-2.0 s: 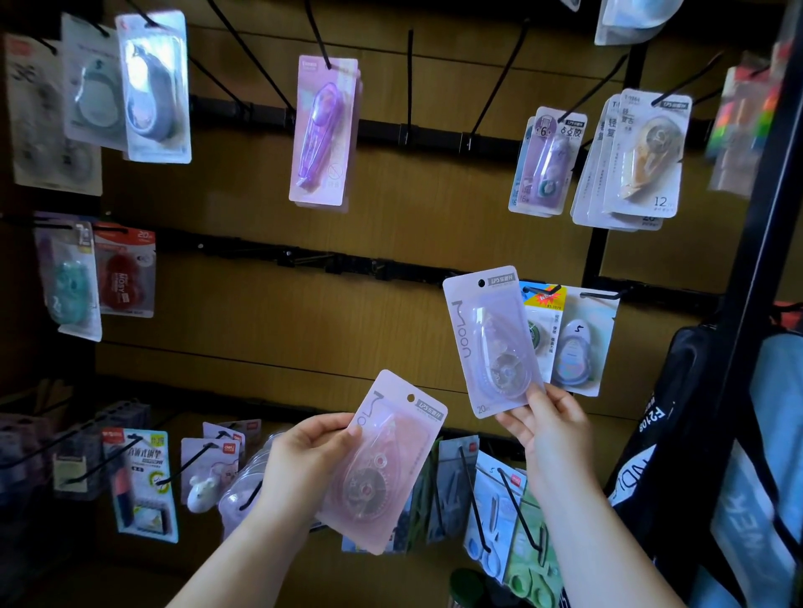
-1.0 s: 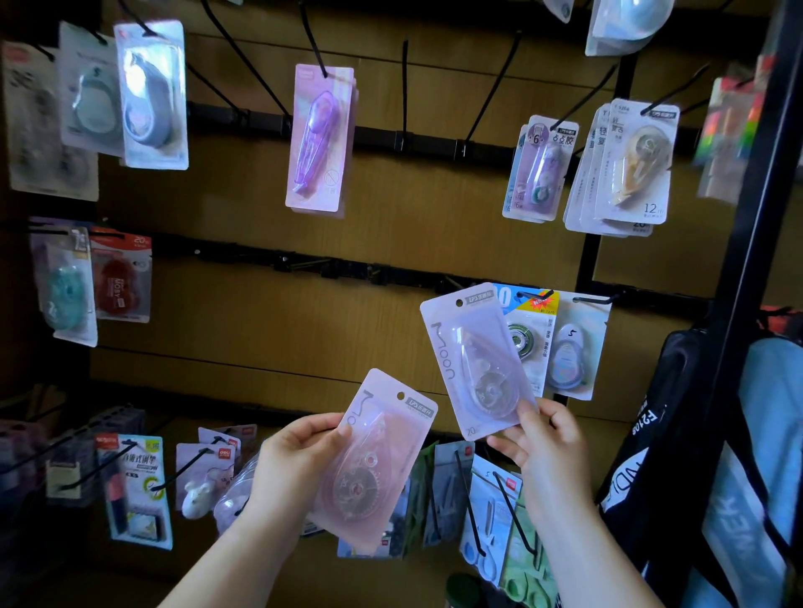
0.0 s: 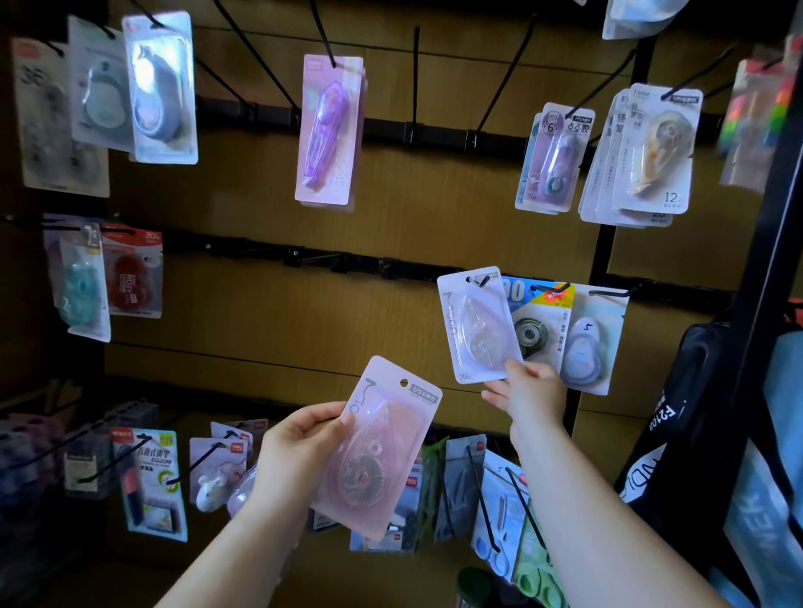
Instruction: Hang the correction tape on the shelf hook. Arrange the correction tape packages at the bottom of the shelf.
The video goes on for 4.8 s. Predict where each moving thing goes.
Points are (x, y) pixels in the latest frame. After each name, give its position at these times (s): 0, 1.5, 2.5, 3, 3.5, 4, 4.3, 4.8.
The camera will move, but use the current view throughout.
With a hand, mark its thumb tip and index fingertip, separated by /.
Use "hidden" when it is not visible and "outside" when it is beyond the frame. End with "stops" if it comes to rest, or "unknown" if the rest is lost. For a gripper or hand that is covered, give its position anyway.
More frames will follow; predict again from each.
purple Moon correction tape pack: (479, 325) (448, 318) hidden hidden hidden hidden hidden hidden
pink Moon correction tape pack: (376, 448) (491, 343) (464, 329) stops
left hand: (351, 409)/(356, 408) (465, 389)/(469, 362) (436, 360)/(440, 362) (370, 471)/(383, 486) outside outside outside outside
right hand: (510, 365)/(507, 366) (523, 317)/(514, 324) (491, 311)/(482, 320) (493, 392)/(483, 400) outside outside outside outside

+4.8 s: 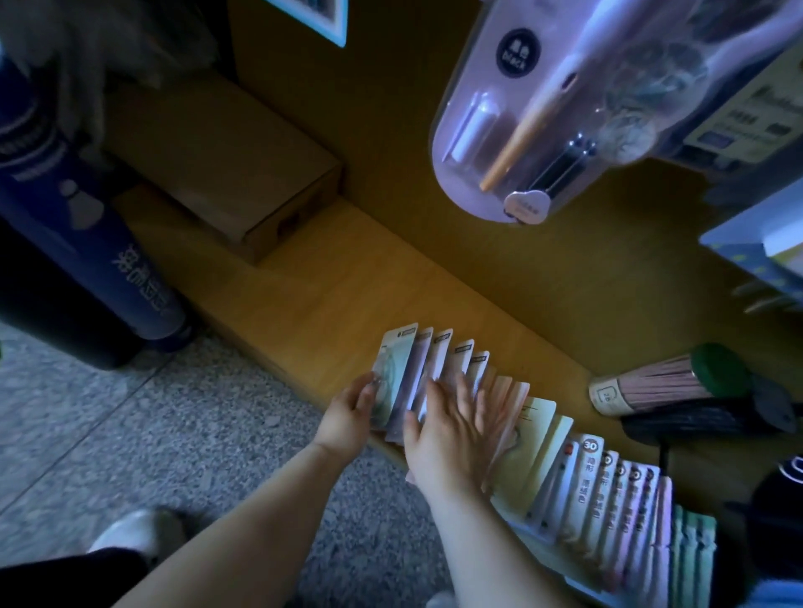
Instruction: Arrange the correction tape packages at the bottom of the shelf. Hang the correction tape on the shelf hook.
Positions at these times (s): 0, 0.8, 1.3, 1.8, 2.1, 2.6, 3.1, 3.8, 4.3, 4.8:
green Moon correction tape pack: (391, 374) (378, 353) (369, 360) (278, 543) hidden hidden hidden hidden hidden hidden
purple Moon correction tape pack: (413, 380) (403, 353) (407, 348) (392, 342) hidden hidden hidden hidden hidden hidden
pink correction tape on white 20m card: (434, 366) (422, 350) (423, 347) (420, 338) (573, 283) hidden hidden hidden hidden hidden
left hand: (369, 381)/(374, 371) (363, 381)/(369, 357) (382, 385)/(367, 358) (362, 558)/(374, 417) unknown
right hand: (401, 415)/(416, 395) (361, 378)/(403, 362) (368, 384)/(397, 363) (363, 442)/(391, 362) unknown

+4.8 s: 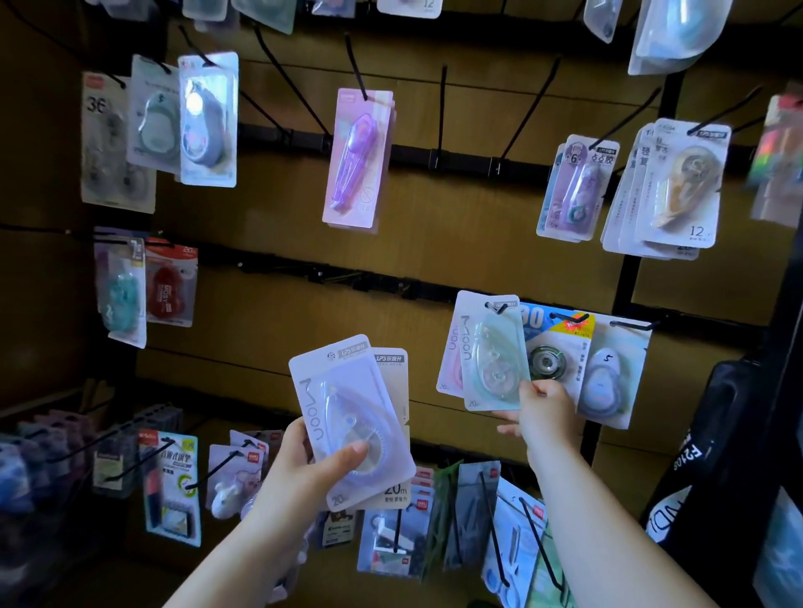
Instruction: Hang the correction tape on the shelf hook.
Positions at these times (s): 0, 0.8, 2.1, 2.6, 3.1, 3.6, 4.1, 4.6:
green Moon correction tape pack: (492, 352) (468, 356) (468, 356) hidden hidden hidden hidden hidden
purple Moon correction tape pack: (353, 421) (371, 421) (504, 370) (485, 356) (500, 337) stops
pink correction tape on white 20m card: (394, 407) (409, 403) (374, 438) (368, 432) (390, 379) (399, 349) stops
left hand: (369, 446)/(349, 407) (386, 452)/(352, 413) (372, 476)/(354, 429) (367, 471)/(352, 418) (383, 420)/(372, 370) (379, 372)/(372, 369) (379, 380)/(377, 401) (382, 383)/(379, 404)
right hand: (525, 381)/(521, 381) (411, 416)/(410, 432) (543, 388)/(533, 389) (514, 375)/(510, 384) (430, 342)/(424, 353) (436, 314)/(427, 326) (431, 318)/(422, 327) (437, 318)/(431, 328)

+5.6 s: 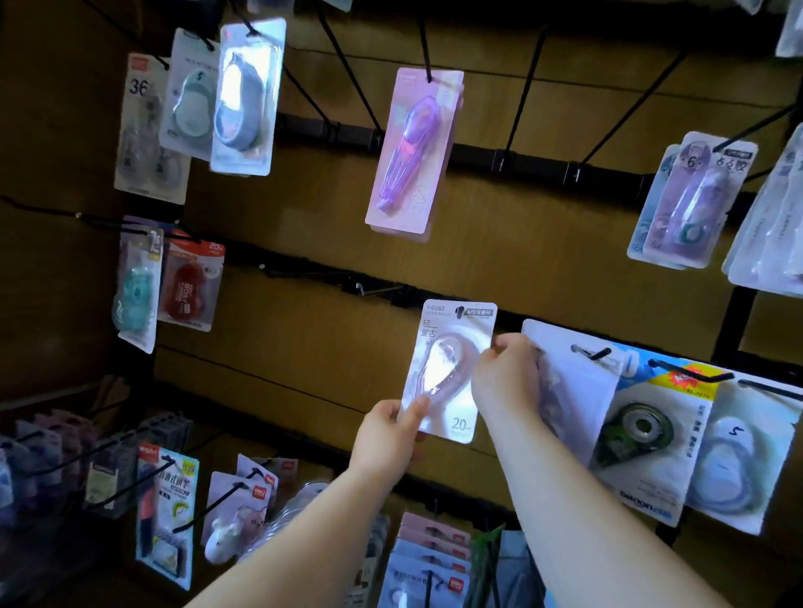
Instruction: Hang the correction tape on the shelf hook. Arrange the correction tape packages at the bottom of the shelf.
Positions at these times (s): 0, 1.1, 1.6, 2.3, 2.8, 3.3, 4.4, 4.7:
pink correction tape on white 20m card: hidden outside outside outside outside outside outside (380, 536)
blue correction tape on white 20m card: hidden outside outside outside outside outside outside (308, 479)
left hand: (420, 385)/(415, 404) outside outside outside outside outside outside outside/(371, 532)
right hand: (501, 345)/(500, 333) outside outside outside outside outside outside (389, 535)/(404, 526)

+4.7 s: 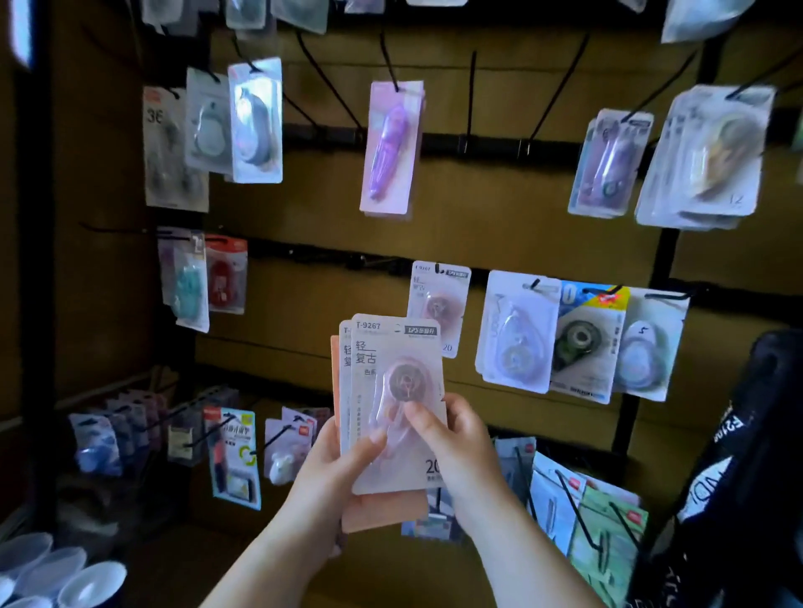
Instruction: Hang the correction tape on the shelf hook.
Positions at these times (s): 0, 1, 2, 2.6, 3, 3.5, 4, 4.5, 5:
pink correction tape on white 20m card: (395, 404) (438, 325) (436, 314) (443, 283) hidden hidden hidden hidden hidden
blue correction tape on white 20m card: (346, 382) (362, 344) (350, 342) (394, 338) (436, 328) (439, 323) (443, 324) (424, 314) (433, 285)
orange correction tape pack: (380, 508) (361, 432) (345, 433) (345, 373) (357, 372) (349, 372) (349, 374) (342, 374) (361, 342)
left hand: (384, 438)/(390, 404) (360, 364)/(358, 352) (365, 365)/(345, 352) (390, 362)/(371, 352) (352, 360)/(353, 356) (341, 359)/(345, 355) (341, 362)/(345, 355) (333, 359)/(339, 352) (353, 329)/(354, 323)
right hand: (400, 401)/(409, 396) (447, 315)/(454, 320) (454, 328)/(469, 309) (426, 322)/(422, 342) (473, 314)/(464, 332) (472, 301)/(463, 314) (471, 308)/(465, 325) (454, 322)/(452, 313) (377, 280)/(371, 298)

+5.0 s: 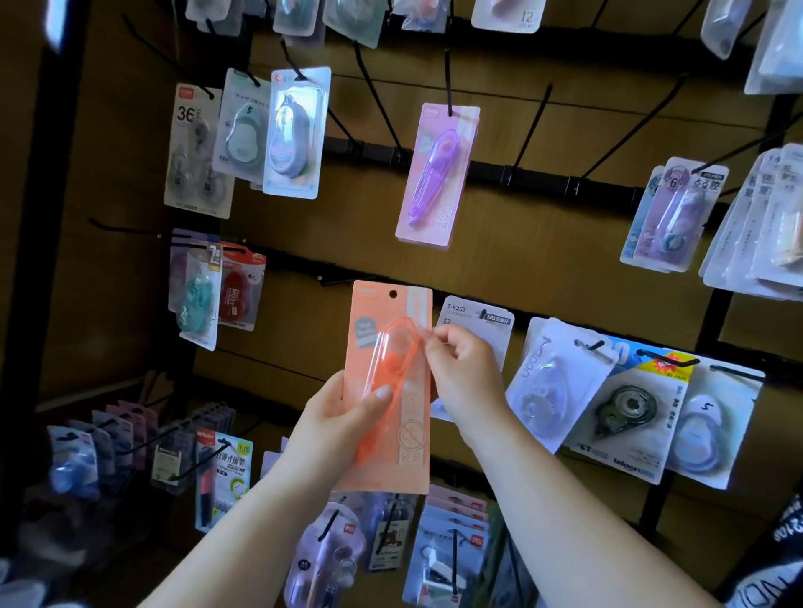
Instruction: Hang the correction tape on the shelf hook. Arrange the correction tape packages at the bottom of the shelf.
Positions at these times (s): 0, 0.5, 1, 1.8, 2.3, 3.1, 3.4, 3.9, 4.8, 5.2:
orange correction tape pack: (386, 386) (394, 380) (401, 369) (404, 339) stops
left hand: (395, 386)/(391, 374) (385, 410)/(378, 397) (375, 415)/(368, 414) (351, 418)/(345, 406) outside outside outside outside outside outside
right hand: (419, 324)/(412, 345) (428, 323)/(421, 343) (432, 326)/(425, 344) (425, 403)/(418, 405) outside outside outside outside outside outside

